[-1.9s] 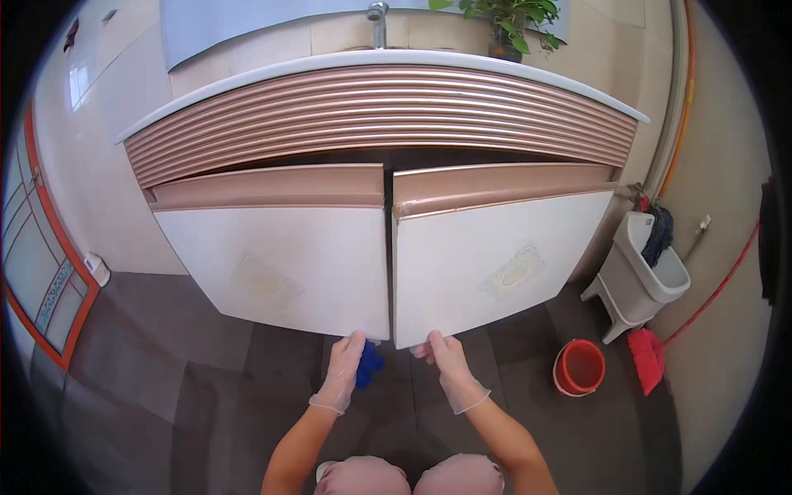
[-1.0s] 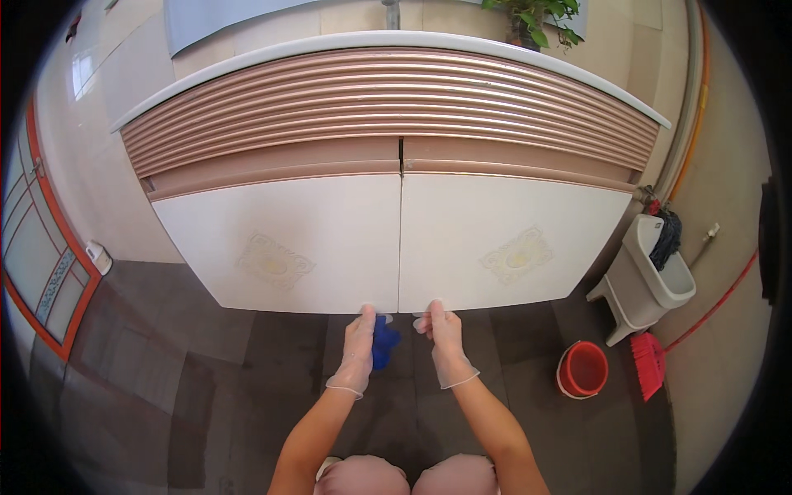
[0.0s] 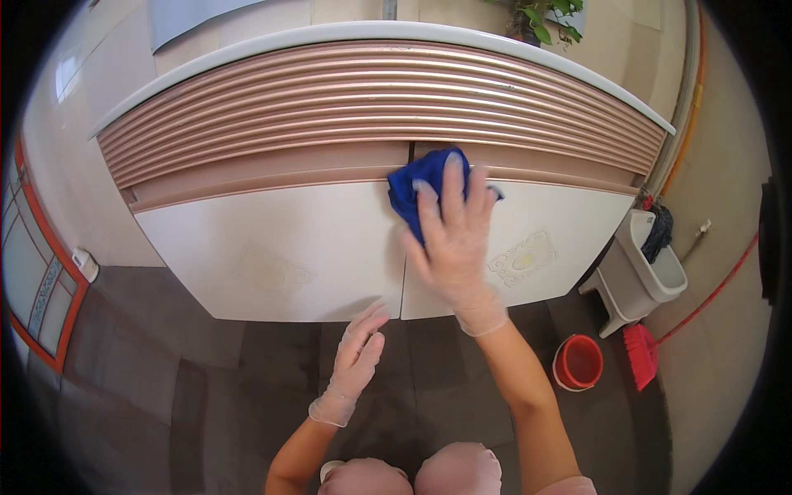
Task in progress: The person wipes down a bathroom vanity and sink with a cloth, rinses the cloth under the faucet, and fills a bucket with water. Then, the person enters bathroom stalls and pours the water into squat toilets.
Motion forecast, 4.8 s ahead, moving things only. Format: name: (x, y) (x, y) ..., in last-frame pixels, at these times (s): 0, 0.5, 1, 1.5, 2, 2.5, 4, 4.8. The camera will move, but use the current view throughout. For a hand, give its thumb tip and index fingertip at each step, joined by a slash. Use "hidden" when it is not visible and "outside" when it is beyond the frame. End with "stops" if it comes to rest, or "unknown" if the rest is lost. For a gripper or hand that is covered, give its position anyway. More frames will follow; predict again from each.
blue cloth: (427, 188) (430, 192) (499, 160) (509, 168) (496, 164) (621, 180) (353, 307) (229, 308)
left hand: (379, 337)/(387, 319) (359, 328)/(371, 316) (345, 287)/(351, 267) (389, 259)/(404, 229) (416, 224)/(443, 186) (415, 211)/(442, 174) (282, 313)/(281, 286) (178, 357)/(171, 340)
right hand: (415, 223)/(419, 188) (413, 228)/(422, 191) (496, 184)/(497, 154) (521, 185)/(518, 166) (499, 190)/(506, 168) (613, 200)/(626, 178) (374, 328)/(352, 312) (237, 327)/(217, 316)

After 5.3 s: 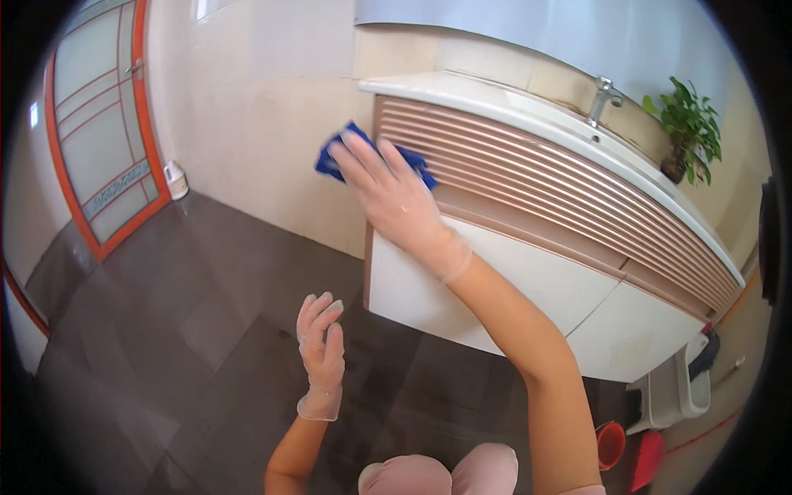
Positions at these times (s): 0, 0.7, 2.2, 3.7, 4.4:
blue cloth: (353, 153) (674, 228) (525, 366) (349, 295) (345, 116)
left hand: (336, 328)/(339, 312) (359, 312)/(366, 297) (446, 341)/(446, 325) (347, 289)/(358, 282) (336, 117)/(342, 127)
right hand: (366, 189)/(350, 161) (670, 250)/(675, 233) (537, 366)/(529, 361) (639, 379)/(640, 369) (746, 223)/(747, 196)

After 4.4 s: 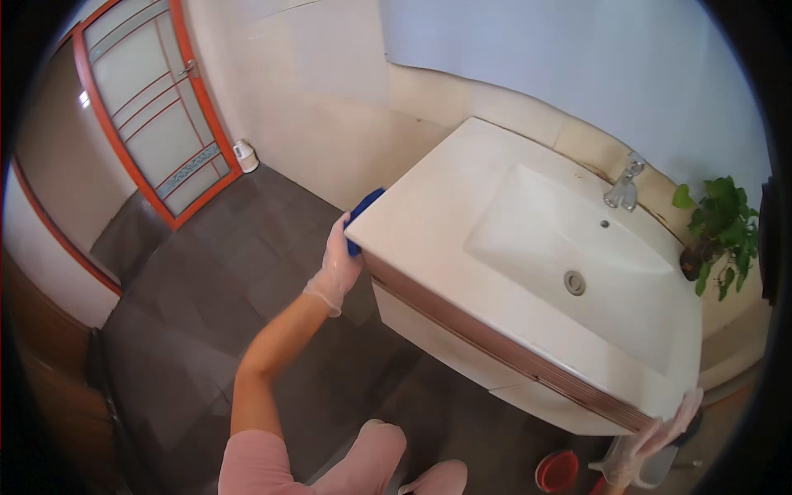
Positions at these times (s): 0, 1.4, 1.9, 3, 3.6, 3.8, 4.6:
blue cloth: (361, 215) (430, 155) (423, 238) (661, 329) (630, 232) (565, 191) (614, 184)
left hand: (352, 223)/(361, 220) (432, 160)/(428, 154) (425, 271)/(429, 229) (650, 343)/(663, 338) (628, 256)/(638, 239) (564, 219)/(576, 198) (615, 184)/(615, 186)
right hand: (658, 423)/(689, 399) (595, 377)/(608, 360) (616, 394)/(628, 374) (693, 429)/(706, 418) (684, 426)/(699, 416) (677, 411)/(693, 399) (665, 415)/(683, 406)

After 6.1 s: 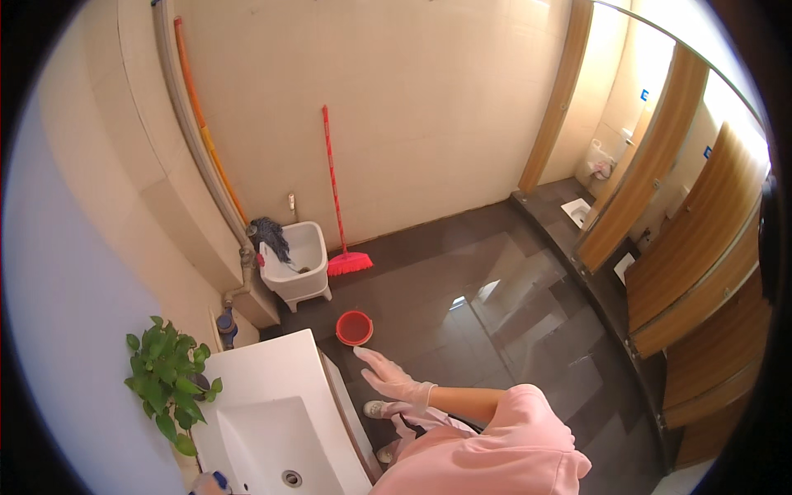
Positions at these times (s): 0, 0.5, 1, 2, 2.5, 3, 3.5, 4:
blue cloth: (219, 480) outside outside (280, 467) (280, 485) (275, 494) (278, 489) outside
left hand: (232, 472)/(226, 471) (226, 472)/(219, 469) outside outside (209, 486)/(203, 489) (202, 494)/outside (273, 494)/(268, 494) outside
right hand: (366, 373)/(358, 351) (366, 383)/(356, 362) (359, 392)/(347, 376) (279, 468)/(276, 468) (274, 477)/(275, 488) (261, 488)/(266, 494) (254, 493)/(253, 489) (281, 489)/(278, 487)

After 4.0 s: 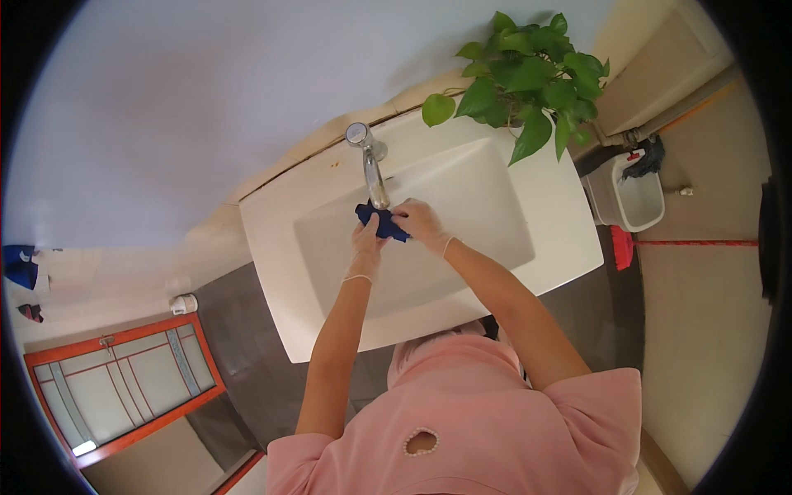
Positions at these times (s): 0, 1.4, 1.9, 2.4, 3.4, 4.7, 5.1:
blue cloth: (382, 223) (379, 217) (365, 227) (377, 220) (397, 221) (394, 197) (404, 203)
left hand: (373, 214)/(375, 214) (372, 214)/(372, 211) (354, 224)/(354, 222) (368, 221)/(367, 215) (388, 218)/(393, 214) (365, 174)/(357, 173) (377, 130)/(354, 132)
right hand: (394, 219)/(395, 214) (399, 212)/(398, 204) (390, 208)/(394, 214) (389, 211)/(391, 212) (402, 194)/(396, 203) (382, 211)/(386, 208) (407, 224)/(406, 222)

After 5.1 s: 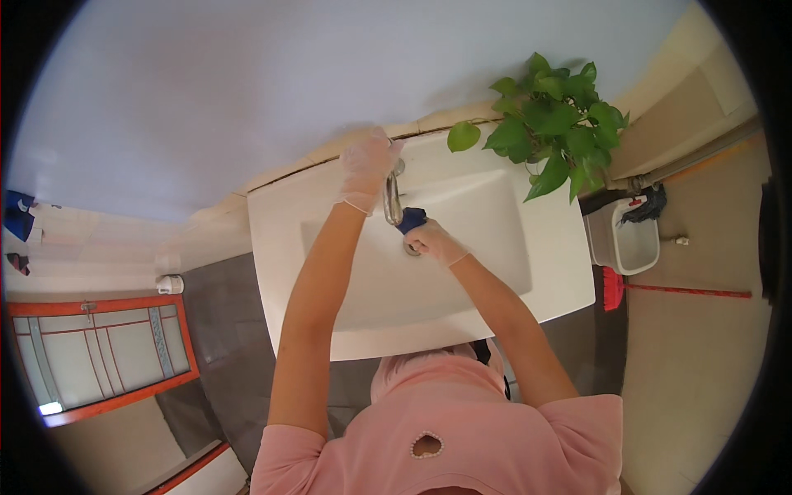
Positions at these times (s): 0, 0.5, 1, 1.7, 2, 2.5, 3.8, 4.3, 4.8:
blue cloth: (412, 220) (434, 236) (433, 240) (416, 274) (415, 265) (417, 265) (514, 223) (501, 282) (530, 269)
left hand: (400, 146)/(377, 144) (392, 162)/(391, 140) (392, 152)/(386, 138) (417, 278)/(430, 249) (414, 261)/(417, 254) (414, 264)/(409, 262) (507, 229)/(508, 210) (487, 287)/(500, 276) (515, 274)/(534, 265)
right hand: (412, 242)/(411, 239) (427, 251)/(433, 252) (426, 261)/(438, 254) (413, 291)/(416, 288) (406, 281)/(407, 273) (417, 265)/(422, 261) (523, 277)/(530, 259) (564, 263)/(572, 241) (577, 272)/(583, 248)

